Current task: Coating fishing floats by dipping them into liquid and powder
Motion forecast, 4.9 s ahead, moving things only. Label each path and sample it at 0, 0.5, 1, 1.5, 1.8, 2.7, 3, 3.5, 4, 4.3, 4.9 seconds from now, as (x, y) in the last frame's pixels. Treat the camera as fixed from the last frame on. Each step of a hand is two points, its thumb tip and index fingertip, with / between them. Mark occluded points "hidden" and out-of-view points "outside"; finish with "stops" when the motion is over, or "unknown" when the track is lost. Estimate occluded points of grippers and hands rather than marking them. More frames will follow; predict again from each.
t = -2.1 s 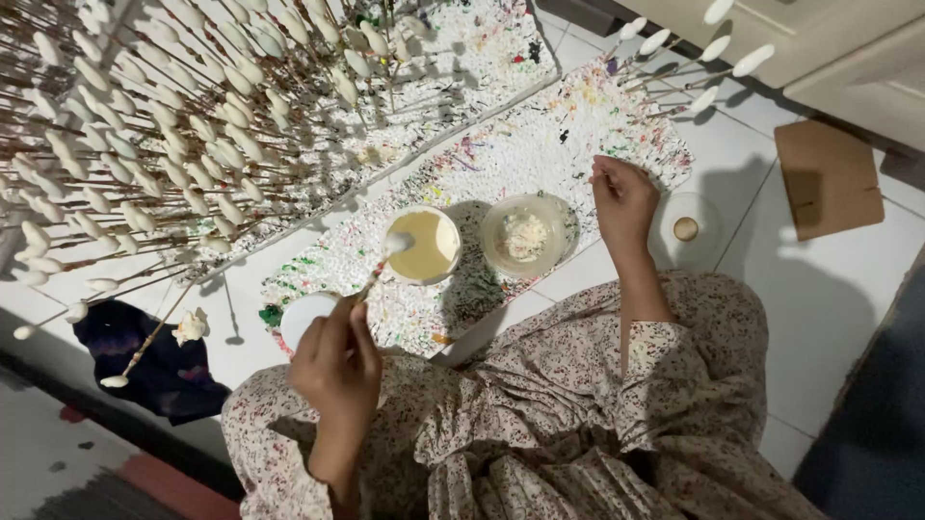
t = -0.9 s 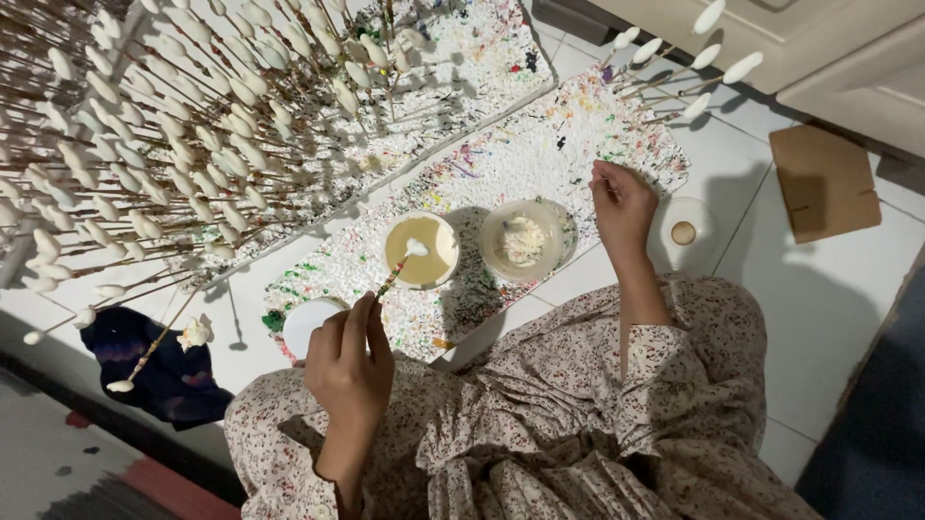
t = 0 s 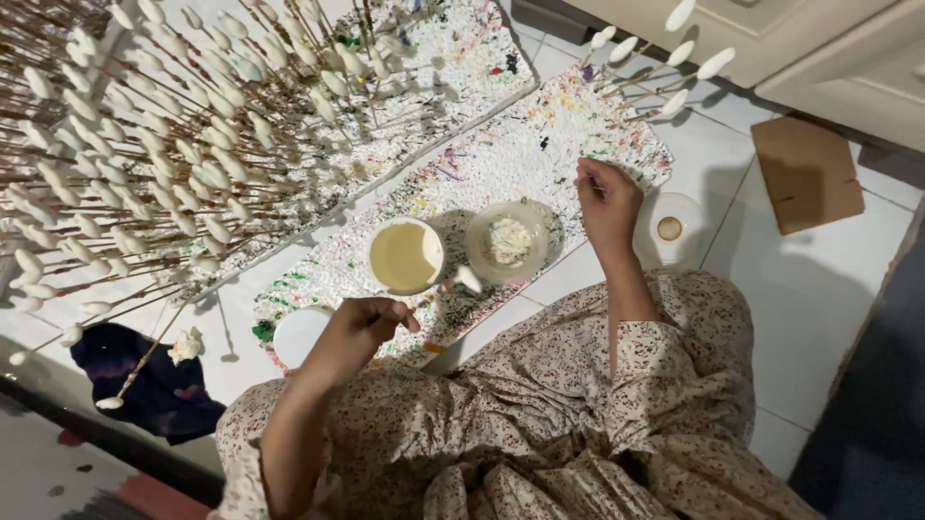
fishing float with white bulb and thin stem: (445, 286) (480, 282) (489, 262) (498, 241) hidden hidden hidden hidden hidden (497, 248) (501, 263)
left hand: (400, 309)/(411, 330) (436, 269)/(428, 289) (501, 251)/(500, 256) (443, 265)/(443, 279) (483, 248)/(488, 258) (506, 242)/(512, 246) (511, 243)/(517, 246) (505, 241)/(509, 246) (499, 246)/(503, 250) (471, 276)/(466, 277) (478, 294)/(477, 283)

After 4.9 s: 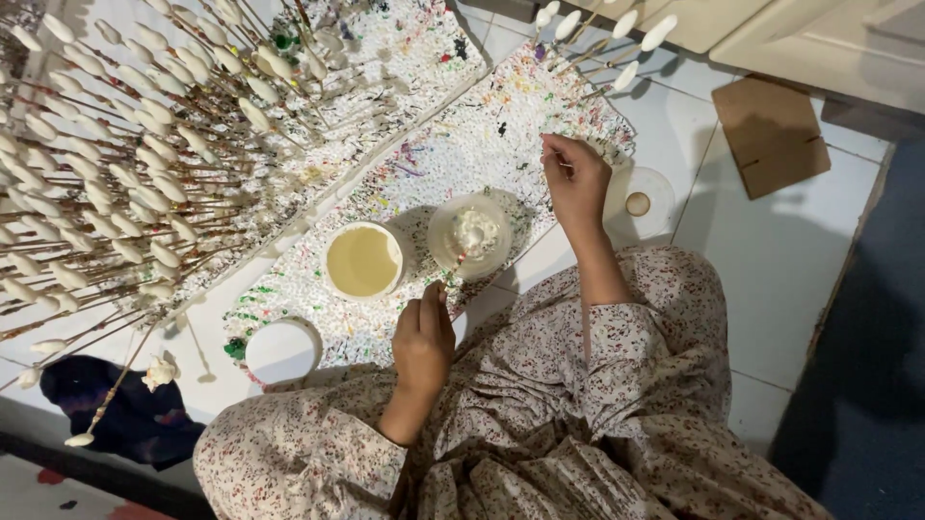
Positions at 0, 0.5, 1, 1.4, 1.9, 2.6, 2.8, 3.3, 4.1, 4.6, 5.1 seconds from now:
fishing float with white bulb and thin stem: (461, 259) (460, 260) (461, 261) (461, 262) (459, 261) (459, 262) (461, 260) (457, 258) (460, 261) (461, 262) (478, 299)
left hand: (440, 294)/(438, 283) (441, 294)/(436, 284) (443, 294)/(440, 284) (444, 294)/(439, 284) (441, 294)/(437, 284) (441, 294)/(437, 284) (443, 294)/(438, 284) (439, 292)/(434, 284) (439, 293)/(436, 286) (439, 296)/(439, 285) (460, 307)/(465, 301)

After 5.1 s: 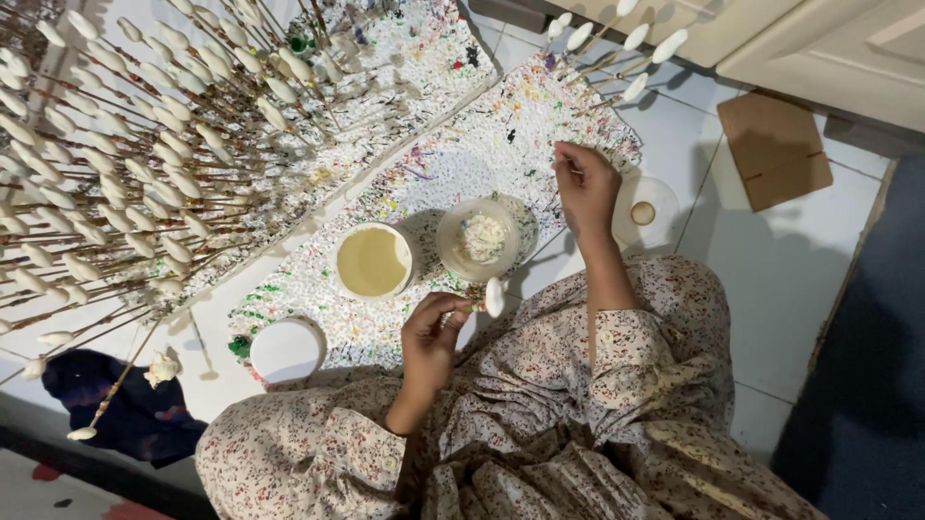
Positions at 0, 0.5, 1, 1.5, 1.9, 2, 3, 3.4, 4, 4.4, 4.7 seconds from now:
fishing float with white bulb and thin stem: (484, 300) (473, 334) (466, 334) (464, 271) (458, 262) (458, 258) (508, 241) (585, 204) (674, 121) (663, 119) (664, 118)
left hand: (466, 308)/(470, 302) (474, 322)/(476, 318) (473, 323)/(478, 321) (446, 308)/(451, 296) (440, 307)/(446, 290) (441, 299)/(447, 286) (494, 280)/(493, 277) (526, 258)/(528, 259) (566, 239)/(572, 235) (563, 233)/(569, 228) (562, 233)/(568, 229)
right hand: (563, 159)/(560, 143) (562, 158)/(561, 144) (561, 159)/(561, 144) (565, 158)/(562, 143) (576, 158)/(576, 145) (586, 162)/(584, 152) (505, 254)/(509, 240) (579, 209)/(584, 203) (656, 123)/(664, 112) (647, 119)/(651, 110) (650, 119)/(653, 108)

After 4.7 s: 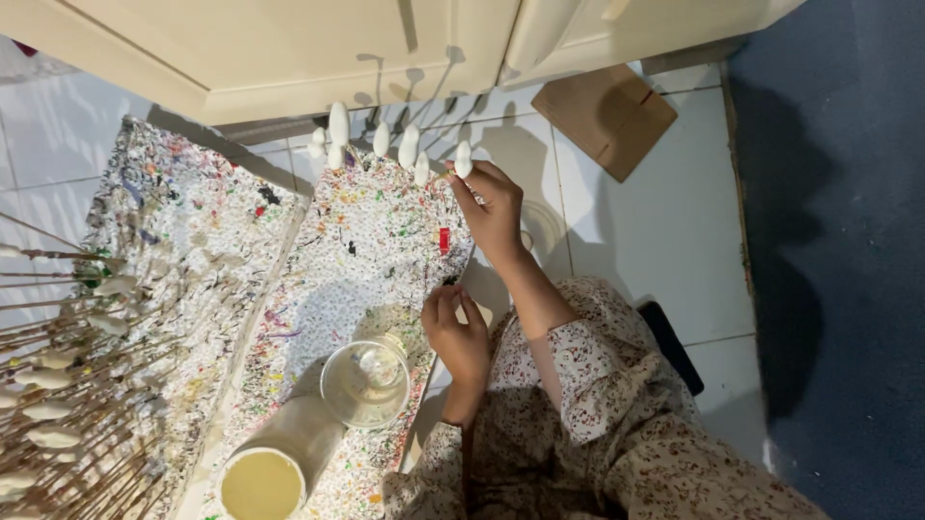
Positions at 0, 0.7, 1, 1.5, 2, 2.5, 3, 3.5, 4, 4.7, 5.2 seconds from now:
left hand: (460, 295)/(463, 290) (458, 293)/(458, 285) (460, 296)/(459, 284) (459, 295)/(458, 285) (458, 296)/(458, 286) (452, 301)/(445, 280) (453, 302)/(442, 280) (452, 301)/(441, 280) (452, 301)/(441, 282) stops
right hand: (450, 174)/(443, 167) (452, 188)/(445, 181) (450, 189)/(442, 183) (443, 188)/(435, 181) (444, 187)/(437, 181) (444, 186)/(438, 180) (443, 191)/(439, 185) (437, 194)/(440, 182) (456, 191)/(453, 173) (446, 196)/(445, 182) (460, 190)/(458, 173)

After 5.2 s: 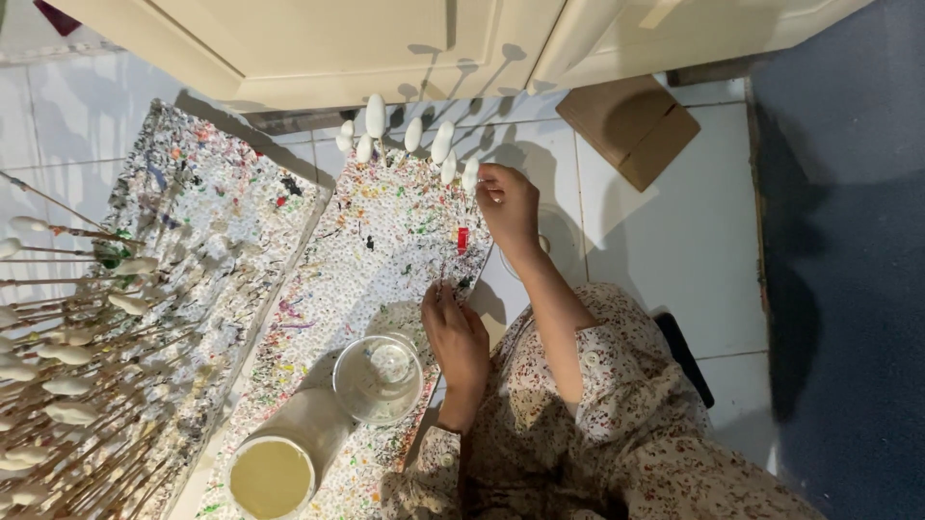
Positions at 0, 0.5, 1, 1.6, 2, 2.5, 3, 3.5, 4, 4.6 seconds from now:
fishing float with white bulb and thin stem: hidden hidden hidden (188, 370) (188, 370) (212, 375) (185, 403) outside (286, 516) hidden
left hand: (462, 306)/(450, 285) (444, 333)/(430, 311) (360, 441)/(340, 429) (238, 455)/(223, 446) (237, 377)/(217, 366) (229, 374)/(218, 366) (217, 387)/(209, 375) outside outside (327, 455)/(340, 454)
right hand: (480, 189)/(479, 172) (482, 205)/(481, 185) (429, 286)/(418, 274) (415, 312)/(403, 302) (417, 317)/(402, 309) (421, 314)/(407, 305) (423, 311)/(410, 303) (425, 303)/(413, 297) stops

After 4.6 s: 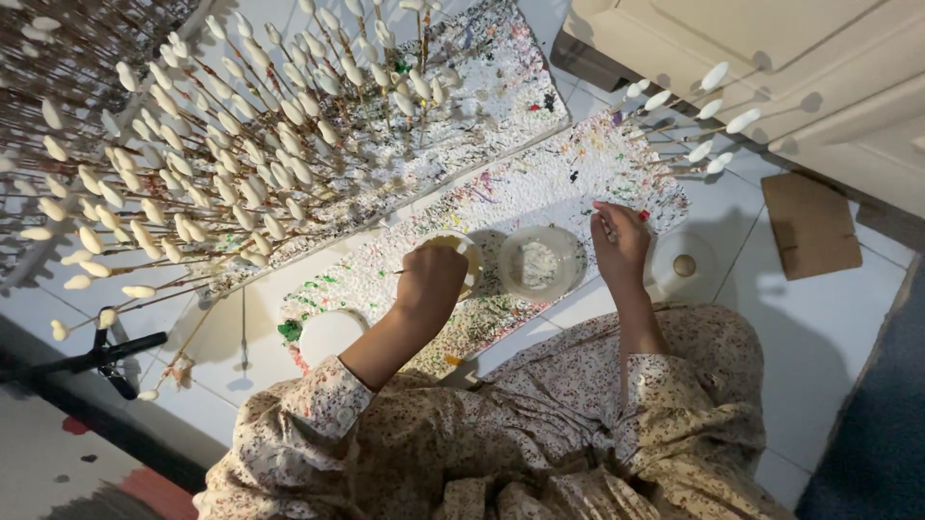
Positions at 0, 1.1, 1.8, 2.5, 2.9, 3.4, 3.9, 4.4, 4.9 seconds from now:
fishing float with white bulb and thin stem: hidden hidden (450, 264) (424, 285) (427, 286) (424, 285) (416, 286) (413, 282) (397, 293)
left hand: (434, 268)/(441, 276) (423, 280)/(433, 285) (418, 285)/(424, 294) (382, 328)/(381, 315) (392, 330)/(394, 315) (386, 332)/(387, 316) (378, 332)/(378, 321) (376, 329)/(376, 318) (360, 352)/(354, 339)

